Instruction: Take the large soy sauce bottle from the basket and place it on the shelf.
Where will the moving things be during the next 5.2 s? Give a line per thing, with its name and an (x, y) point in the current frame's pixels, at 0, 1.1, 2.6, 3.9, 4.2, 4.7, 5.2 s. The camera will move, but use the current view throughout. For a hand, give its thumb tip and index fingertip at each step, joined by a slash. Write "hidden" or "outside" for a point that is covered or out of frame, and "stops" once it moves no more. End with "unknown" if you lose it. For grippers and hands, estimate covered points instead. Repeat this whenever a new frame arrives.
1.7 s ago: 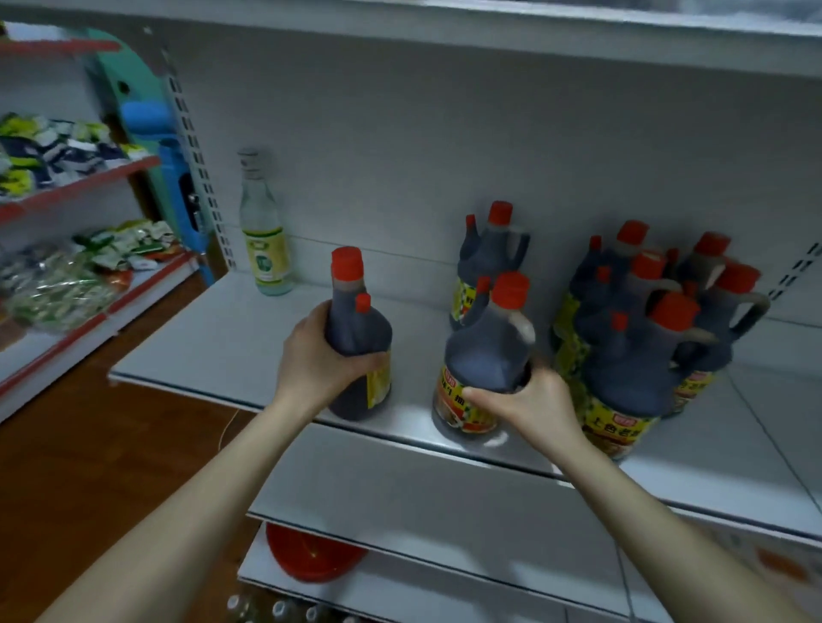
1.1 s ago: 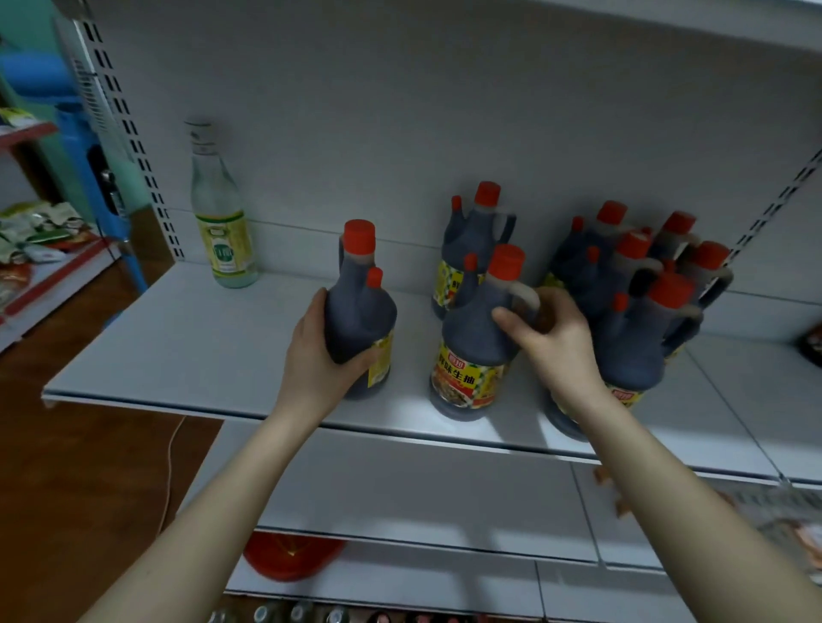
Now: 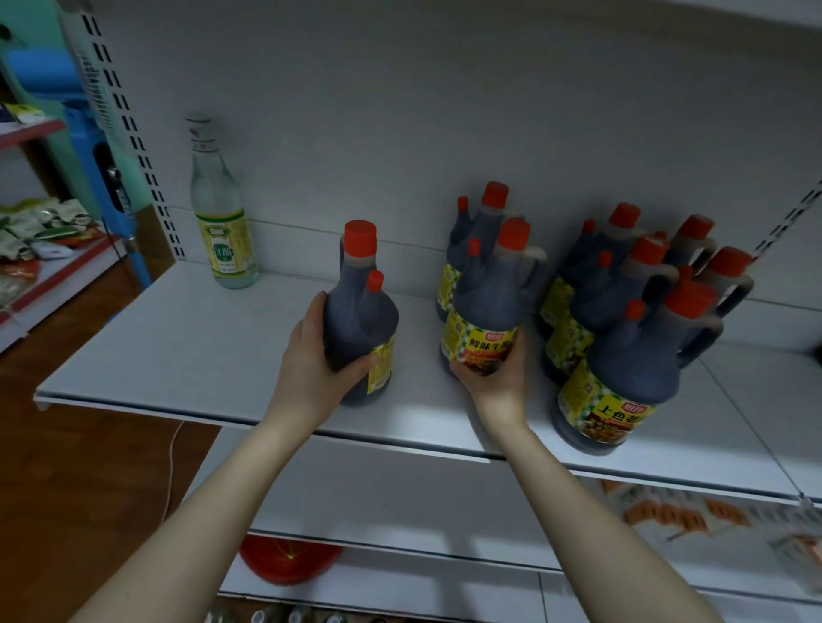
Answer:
large soy sauce jug with red cap: (361, 321) (359, 321) (476, 354) (491, 341) stops
large soy sauce jug with red cap: (488, 306) (489, 296) (492, 257) stops
left hand: (372, 356)/(324, 290) (381, 356)/(338, 294) (467, 366)/(463, 329) (466, 422)/(453, 368) (470, 420)/(455, 375) (460, 453)/(413, 389) (466, 451)/(411, 390)
right hand: (448, 359)/(499, 316) (446, 358)/(488, 330) (437, 419)/(482, 376) (474, 422)/(508, 374) (473, 423)/(508, 373) (497, 475)/(515, 424) (500, 504)/(515, 444)

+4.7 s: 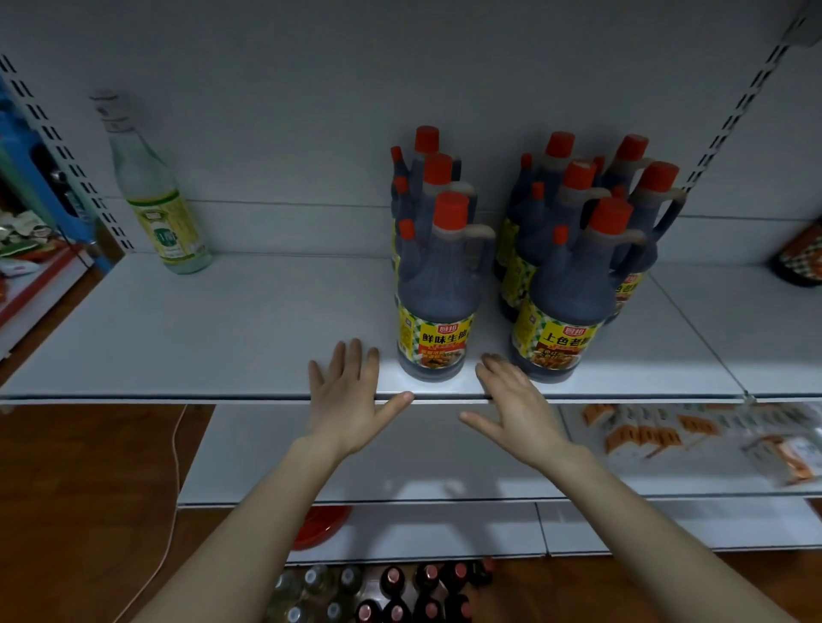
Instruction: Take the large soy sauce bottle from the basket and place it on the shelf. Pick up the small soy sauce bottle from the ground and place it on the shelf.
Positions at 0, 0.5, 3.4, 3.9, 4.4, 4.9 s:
right hand: (456, 413)/(475, 365) (468, 440)/(478, 385) unknown

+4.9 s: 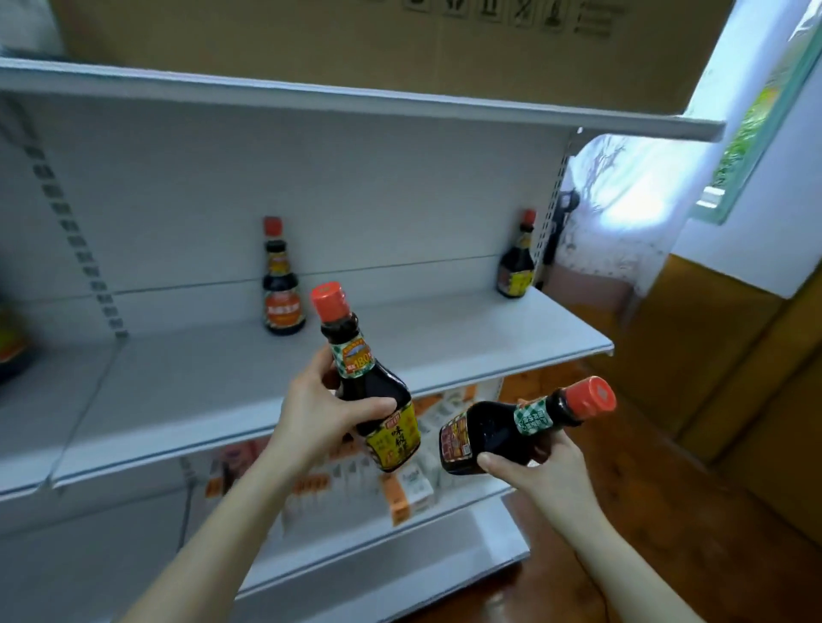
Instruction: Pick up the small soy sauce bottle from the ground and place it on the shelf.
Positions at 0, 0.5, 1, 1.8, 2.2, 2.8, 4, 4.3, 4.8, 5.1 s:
small soy sauce bottle with yellow label: (370, 388) (460, 293) (477, 293) (478, 292) (476, 293) (474, 292) (469, 289) (467, 275) (465, 267) (464, 266)
small soy sauce bottle with yellow label: (514, 429) (545, 312) (517, 298) (506, 288) (499, 285) (491, 268) stops
left hand: (390, 406)/(368, 362) (483, 299)/(471, 273) (506, 292)/(490, 276) (510, 290)/(491, 273) (511, 292)/(487, 276) (506, 290)/(485, 274) (486, 261)/(475, 252) (482, 249)/(470, 241) (478, 241)/(467, 234) (477, 242)/(466, 233)
right hand: (479, 465)/(505, 424) (526, 312)/(541, 289) (522, 296)/(528, 279) (515, 241)/(524, 231) (510, 242)/(508, 234) (493, 230)/(511, 221) (519, 301)/(521, 294) (524, 314)/(520, 305) stops

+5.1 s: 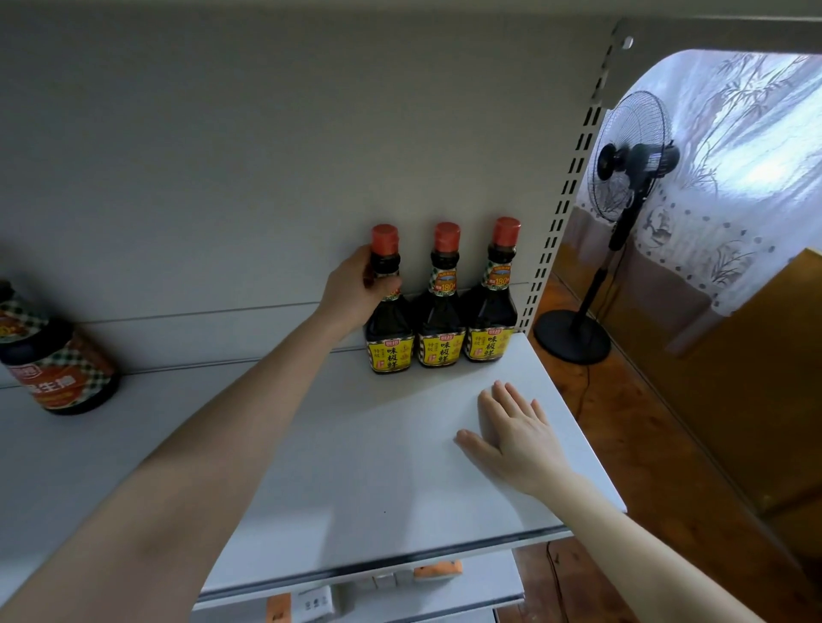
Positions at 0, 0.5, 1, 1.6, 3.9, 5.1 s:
left hand: (396, 278)/(385, 258) (377, 306)/(349, 282) outside unknown
right hand: (462, 431)/(480, 382) (458, 428)/(480, 386) (169, 502)/(203, 423) outside outside outside

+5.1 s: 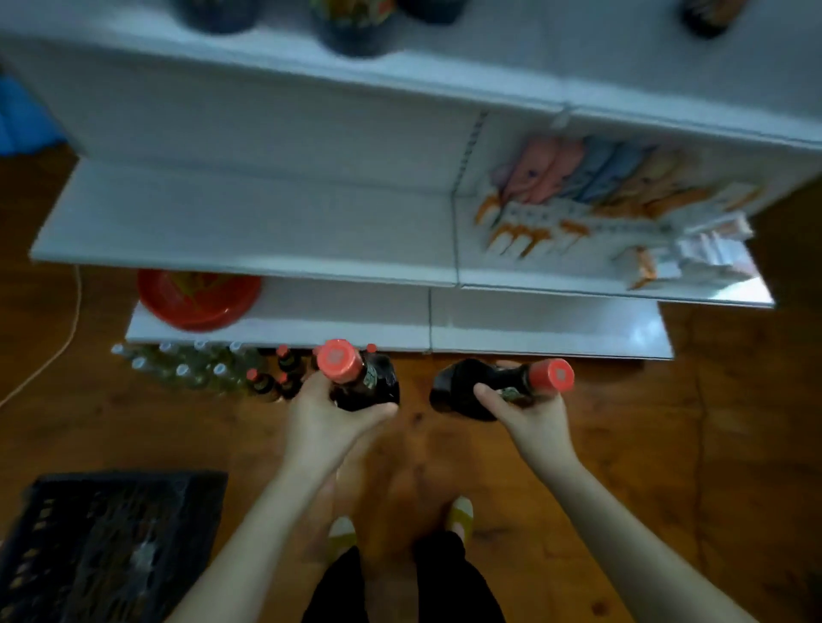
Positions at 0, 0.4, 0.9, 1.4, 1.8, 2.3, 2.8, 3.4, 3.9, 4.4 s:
small soy sauce bottle with yellow label: (360, 380) (730, 310) outside outside outside outside outside outside outside outside
small soy sauce bottle with yellow label: (491, 387) outside outside outside outside outside outside outside stops
left hand: (398, 405)/(364, 373) (774, 366)/(731, 303) outside outside outside outside outside outside outside outside
right hand: (475, 391)/(486, 374) outside outside outside outside outside outside outside stops

